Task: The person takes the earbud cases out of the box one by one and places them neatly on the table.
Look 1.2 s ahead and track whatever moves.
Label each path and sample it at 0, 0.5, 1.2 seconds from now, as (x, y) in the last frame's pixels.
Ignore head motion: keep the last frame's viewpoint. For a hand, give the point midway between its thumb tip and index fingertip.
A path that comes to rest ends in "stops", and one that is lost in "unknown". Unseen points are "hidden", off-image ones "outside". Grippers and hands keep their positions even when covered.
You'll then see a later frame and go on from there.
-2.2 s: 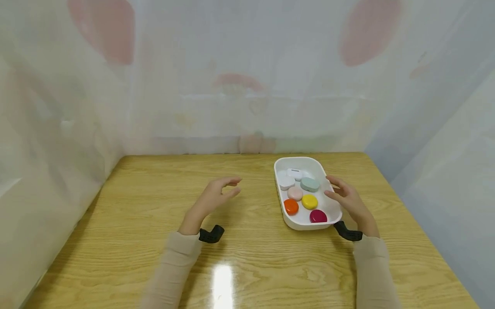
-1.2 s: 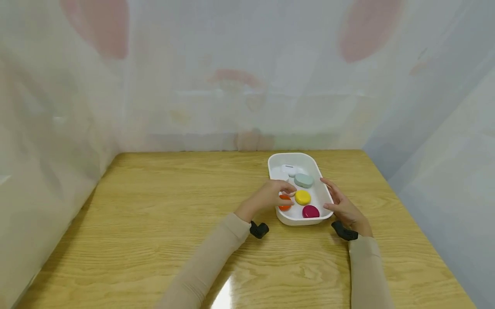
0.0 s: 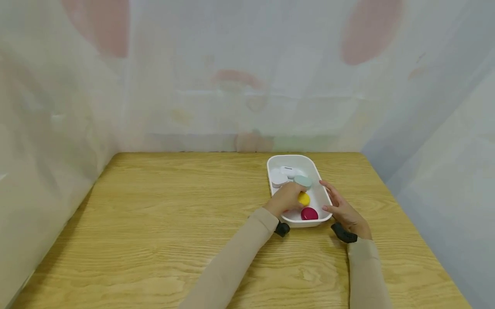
yellow round earbud case: (304, 199) (293, 188) (249, 183)
left hand: (306, 201) (295, 189) (249, 183)

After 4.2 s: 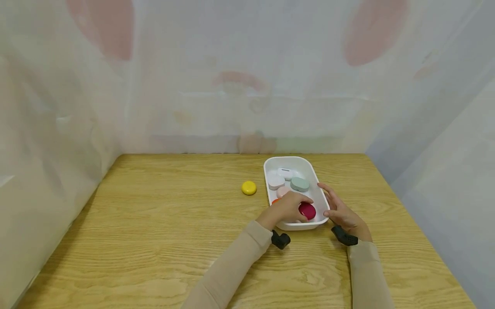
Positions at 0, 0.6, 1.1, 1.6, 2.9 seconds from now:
magenta round earbud case: (307, 210) (286, 197) (256, 185) (234, 183) (236, 184)
left hand: (311, 213) (290, 198) (258, 185) (235, 182) (246, 181)

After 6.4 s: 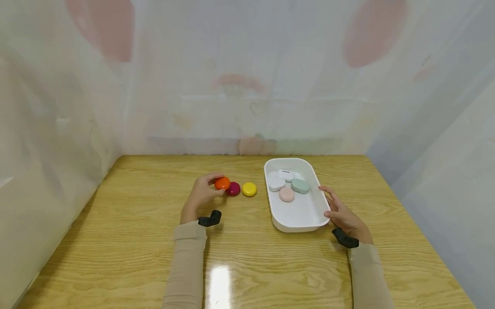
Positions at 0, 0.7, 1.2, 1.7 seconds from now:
left hand: (222, 184) (215, 189) (216, 186) (249, 182)

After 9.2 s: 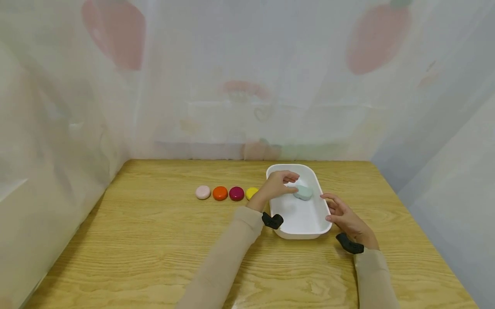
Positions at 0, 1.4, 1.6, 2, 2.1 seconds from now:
mint green oval earbud case: (304, 192) (304, 193) (304, 192) (310, 185) (310, 183)
left hand: (298, 184) (302, 193) (303, 192) (308, 186) (308, 184)

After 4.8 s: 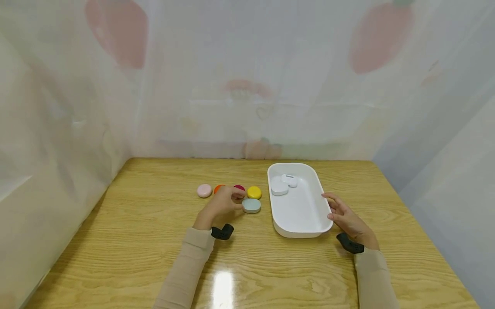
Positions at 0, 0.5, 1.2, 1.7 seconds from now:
left hand: (245, 203) (255, 193) (286, 179) (292, 183)

